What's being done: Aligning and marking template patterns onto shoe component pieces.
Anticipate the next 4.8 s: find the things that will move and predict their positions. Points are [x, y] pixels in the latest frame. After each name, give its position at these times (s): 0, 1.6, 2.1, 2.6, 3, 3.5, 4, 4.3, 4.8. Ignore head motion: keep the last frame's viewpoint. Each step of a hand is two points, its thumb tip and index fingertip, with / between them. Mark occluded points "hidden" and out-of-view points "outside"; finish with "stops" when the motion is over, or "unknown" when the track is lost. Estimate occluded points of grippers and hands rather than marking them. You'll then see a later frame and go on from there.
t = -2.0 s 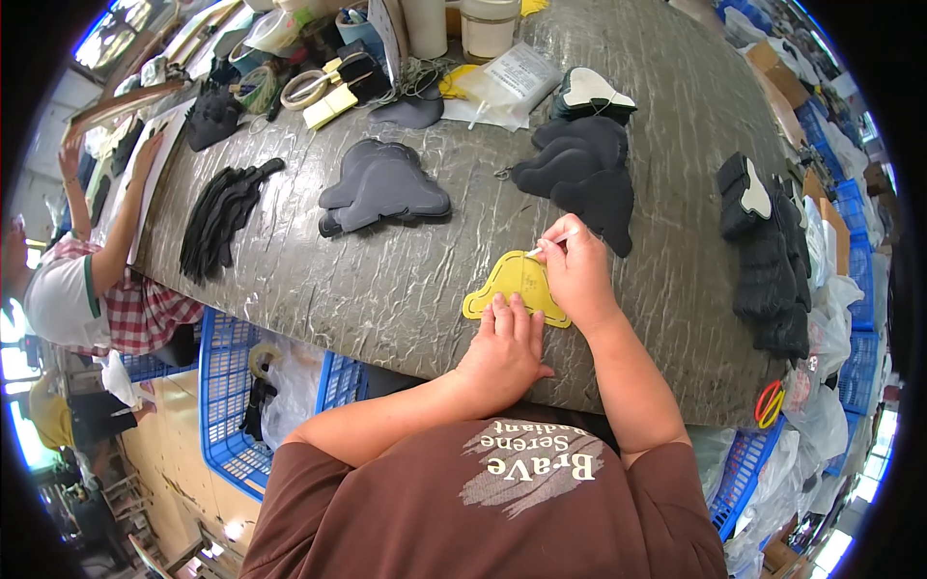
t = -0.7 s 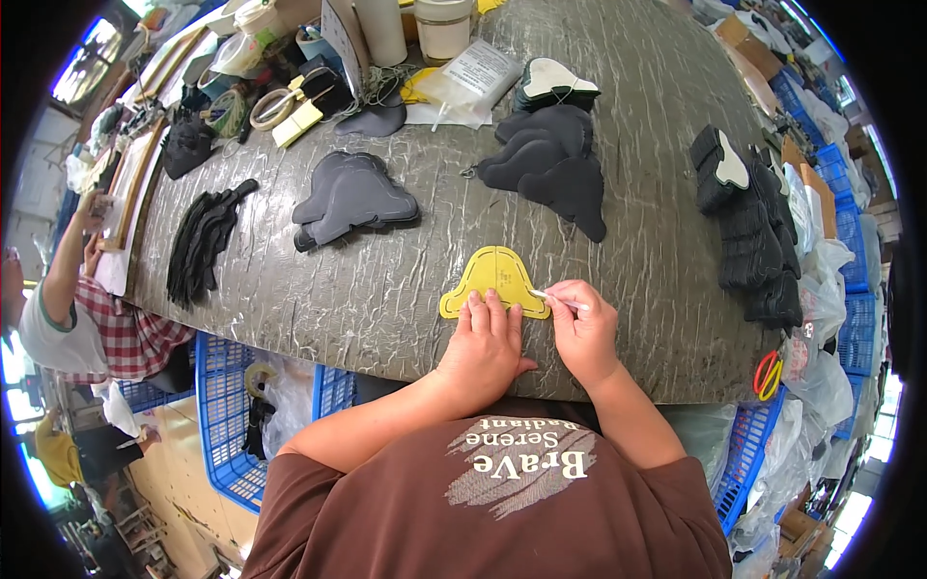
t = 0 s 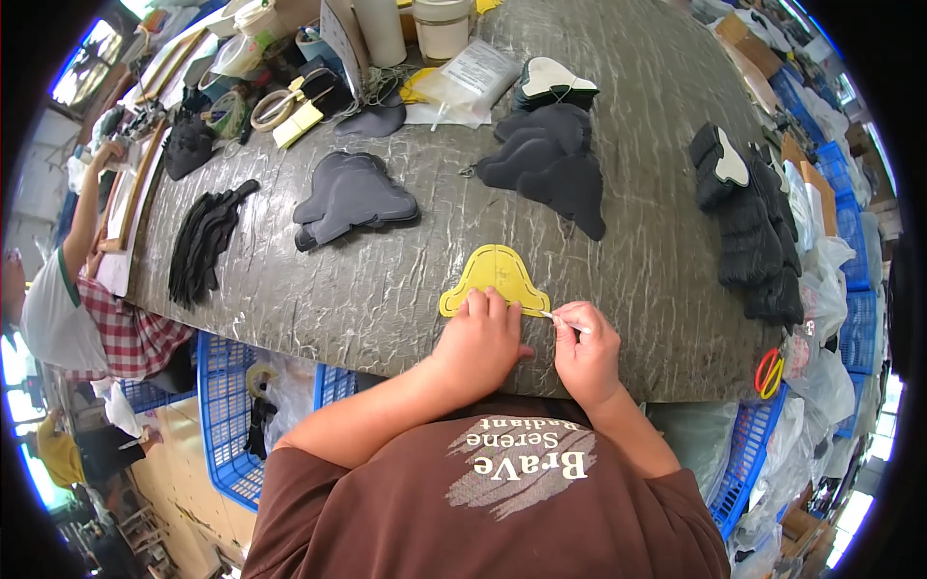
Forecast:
yellow template: [495, 275] [505, 274] [508, 275] [505, 278] [521, 281] [504, 281] [396, 221] [323, 173] [494, 288]
white marking pen: [565, 321] [517, 295] [537, 294] [540, 294] [580, 302] [612, 283] [600, 200] [597, 216] [539, 288]
dark grey shoe piece: [568, 188] [568, 188] [568, 188] [568, 188] [568, 188] [568, 188] [560, 187] [549, 223] [524, 317]
left hand: [519, 351]/[505, 311] [482, 292]/[485, 278] [487, 291]/[489, 275] [483, 292]/[485, 278] [495, 291]/[497, 279] [477, 279]/[478, 244] [360, 212]/[359, 192] [298, 164]/[296, 163] [476, 265]/[468, 247]
right hand: [554, 319]/[564, 320] [501, 297]/[507, 298] [517, 296]/[527, 296] [529, 294]/[538, 295] [568, 301]/[572, 304] [600, 275]/[603, 273] [583, 224]/[596, 209] [580, 244]/[584, 231] [525, 331]/[538, 285]

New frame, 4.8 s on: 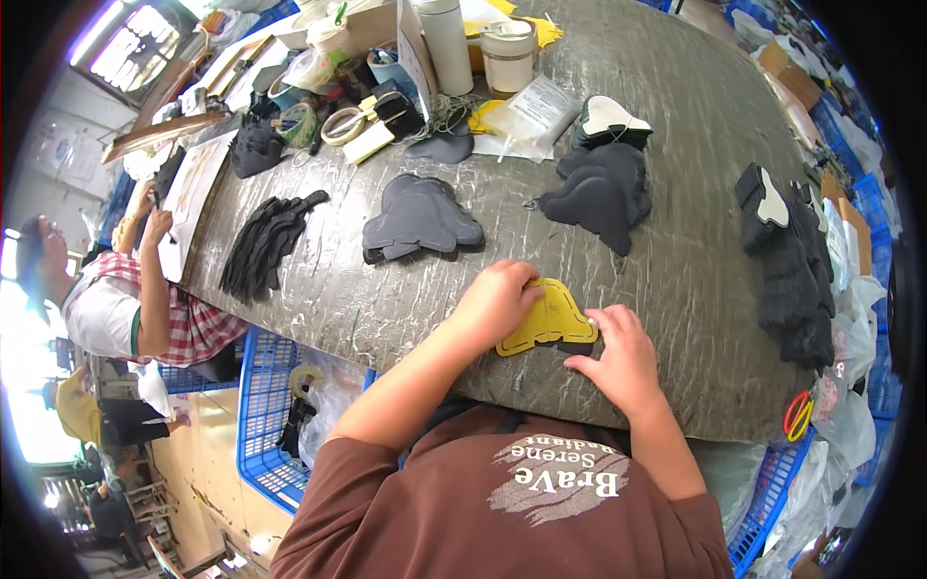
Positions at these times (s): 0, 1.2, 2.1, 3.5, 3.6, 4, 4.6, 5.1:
yellow template: [550, 317] [544, 316] [520, 316] [543, 313] stops
white marking pen: [592, 320] [581, 334] [545, 306] [566, 273] [569, 273] [580, 273] [602, 317] [606, 329]
left hand: [536, 294]/[530, 276] [502, 354]/[512, 336] [557, 401]/[534, 348] stops
right hand: [575, 360]/[592, 317] [572, 354]/[581, 332] [536, 306]/[540, 310] [557, 272]/[565, 270] [559, 273]/[567, 270] [566, 277]/[575, 275] [592, 315]/[598, 315] [597, 326]/[602, 327]

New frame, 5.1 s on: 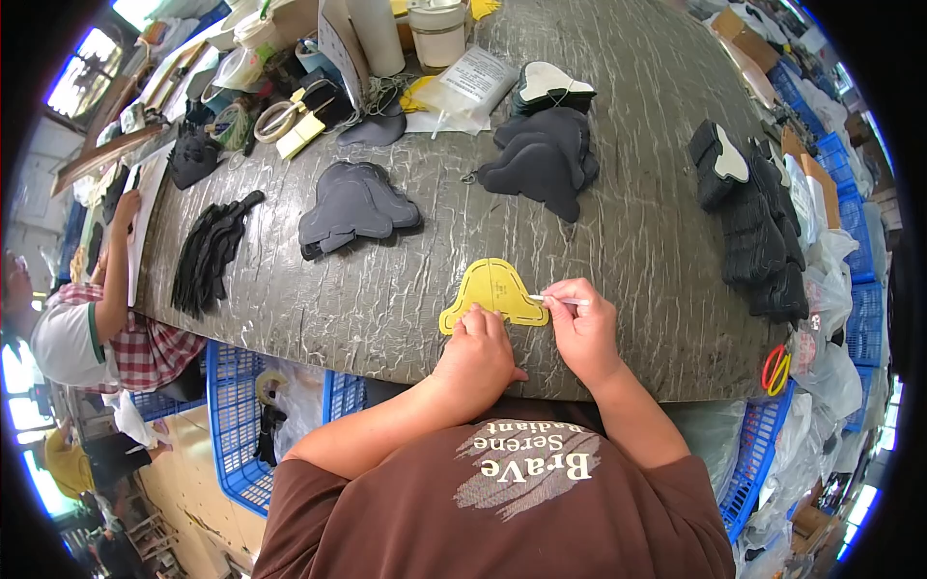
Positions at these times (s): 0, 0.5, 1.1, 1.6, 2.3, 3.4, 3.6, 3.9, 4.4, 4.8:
white marking pen: [559, 300] [573, 312] [563, 325] [480, 323] [502, 313] [530, 305] [539, 304] [544, 307] [539, 308] [563, 313]
left hand: [514, 379]/[489, 320] [513, 380]/[487, 320] [478, 312]/[476, 299] [479, 304]/[478, 288] [478, 304]/[477, 291] [477, 305]/[475, 292] stops
right hand: [549, 298]/[554, 298] [562, 313]/[568, 312] [554, 322]/[564, 325] [471, 329]/[480, 325] [487, 316]/[495, 314] [516, 307]/[526, 305] [525, 304]/[535, 304] [531, 306]/[540, 307] [521, 311]/[532, 310] [549, 311]/[559, 313]

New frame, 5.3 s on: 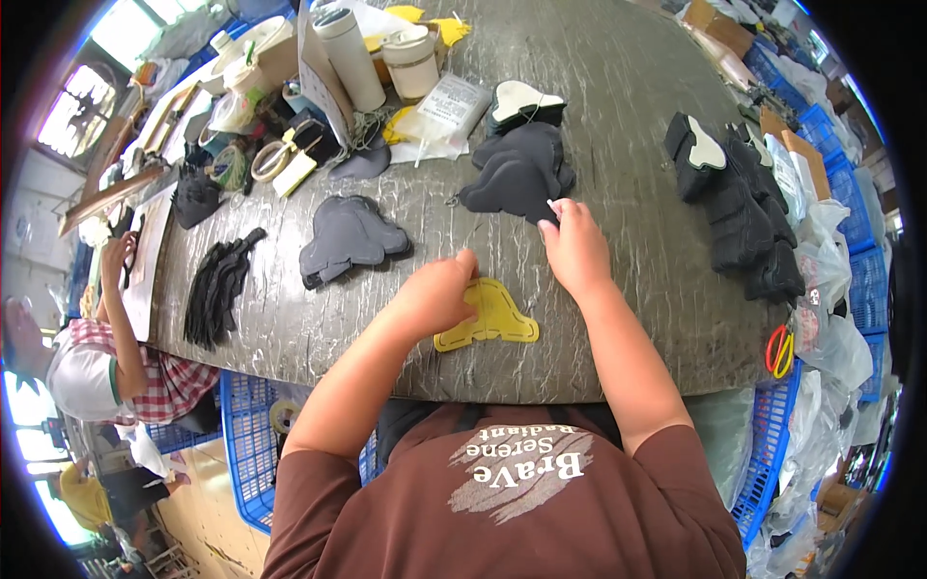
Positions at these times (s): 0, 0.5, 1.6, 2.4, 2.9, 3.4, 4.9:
yellow template: [490, 314] [341, 217] [497, 304] [499, 302] [501, 305] [486, 311] [503, 309]
white marking pen: [553, 206] [536, 270] [532, 318] [546, 322] [550, 326] [506, 297] [519, 260]
dark grey shoe piece: [516, 191] [496, 290] hidden hidden hidden hidden hidden
left hand: [468, 310]/[464, 273] [321, 217]/[324, 220] [469, 339]/[470, 326] [500, 360]/[503, 321] [532, 378]/[512, 327] [538, 391]/[513, 337] [538, 390]/[513, 334]
right hand: [546, 227]/[554, 211] [536, 293]/[536, 281] [528, 335]/[535, 314] [534, 337]/[540, 315] [538, 339]/[543, 316] [498, 300]/[502, 301] [508, 265]/[513, 263]

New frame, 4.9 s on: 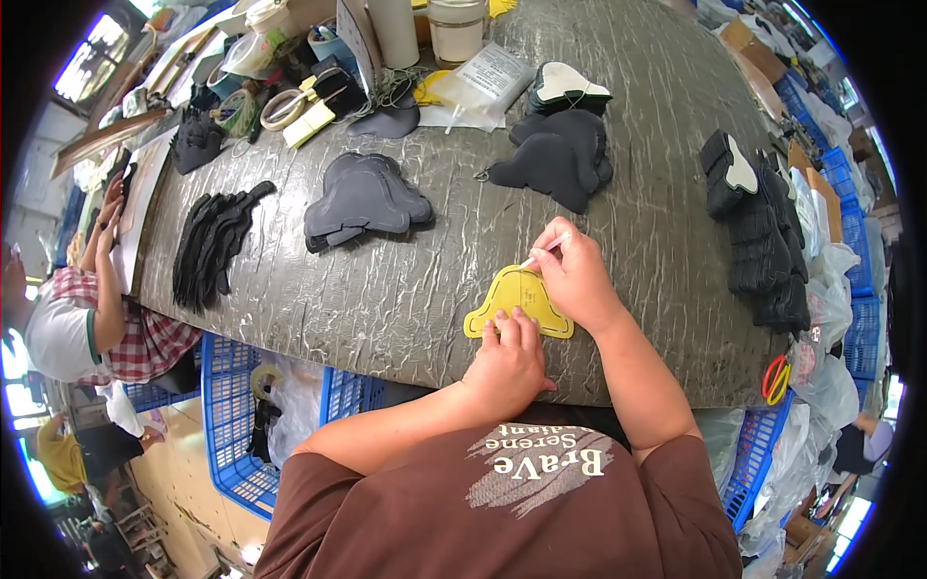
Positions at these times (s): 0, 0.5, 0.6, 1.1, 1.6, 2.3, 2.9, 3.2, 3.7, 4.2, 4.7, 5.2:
white marking pen: [546, 249] [551, 257] [554, 258] [575, 285] [585, 319] [587, 352] [583, 339] [505, 328] [505, 333] [549, 315] [554, 318] [561, 321]
left hand: [543, 386]/[526, 325] [542, 387]/[525, 325] [543, 387]/[526, 325] [542, 387]/[525, 324] [540, 388]/[522, 326] [538, 388]/[522, 323] [502, 304]/[506, 291] stops
right hand: [533, 253]/[539, 251] [539, 258]/[547, 257] [547, 256]/[553, 258] [564, 283]/[569, 283] [575, 315]/[582, 318] [577, 349]/[585, 350] [570, 335]/[581, 336] [496, 334]/[507, 330] [495, 337]/[507, 332] [531, 318]/[541, 316] [543, 315]/[549, 317] [549, 320]/[558, 320]

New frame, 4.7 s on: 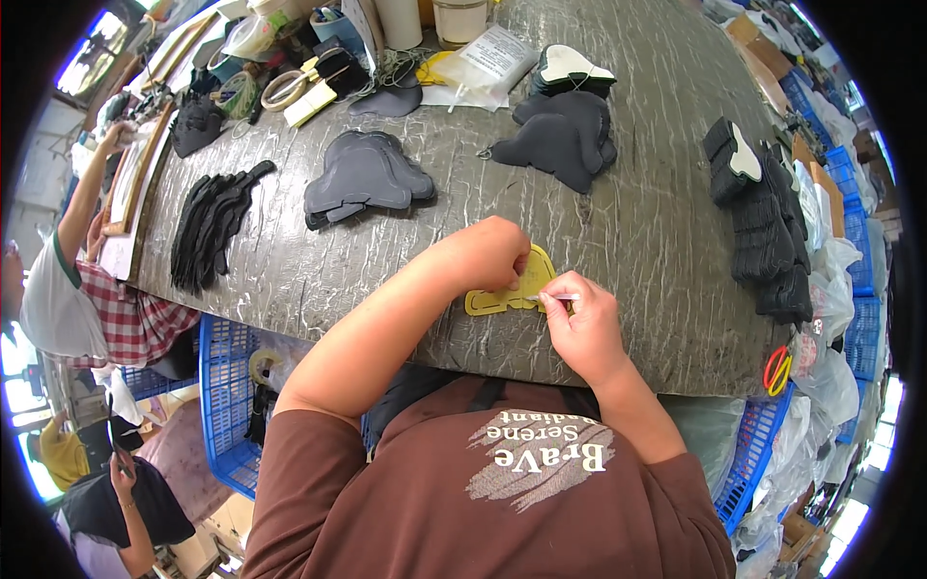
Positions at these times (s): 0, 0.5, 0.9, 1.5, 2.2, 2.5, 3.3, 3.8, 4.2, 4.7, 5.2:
yellow template: [526, 281] [526, 281] [528, 283] [532, 282] [384, 143] [420, 166] [443, 235] [445, 244] [475, 271] [507, 280] [505, 280]
white marking pen: [556, 297] [563, 300] [574, 304] [595, 307] [600, 202] [599, 168] [581, 156] [572, 223] [559, 290] [545, 302] [544, 304]
dark grey shoe piece: [547, 149] [547, 149] [547, 149] [547, 149] [558, 153] [558, 151] [544, 151] [533, 235] [527, 288] hidden hidden
left hand: [504, 287]/[509, 276] [503, 284]/[508, 273] [504, 288]/[507, 276] [506, 285]/[510, 260] [372, 133]/[361, 124] [384, 162]/[383, 166] [410, 220]/[413, 223] [416, 224]/[420, 223] [458, 244]/[452, 229] [469, 323]/[466, 293] [466, 320]/[469, 300]
right hand: [545, 294]/[552, 296] [551, 299]/[561, 299] [563, 303]/[572, 303] [586, 301]/[592, 300] [582, 193]/[593, 171] [584, 188]/[594, 170] [580, 185]/[586, 166] [571, 249]/[572, 244] [536, 325]/[555, 281] [532, 321]/[546, 294] [531, 321]/[543, 295]

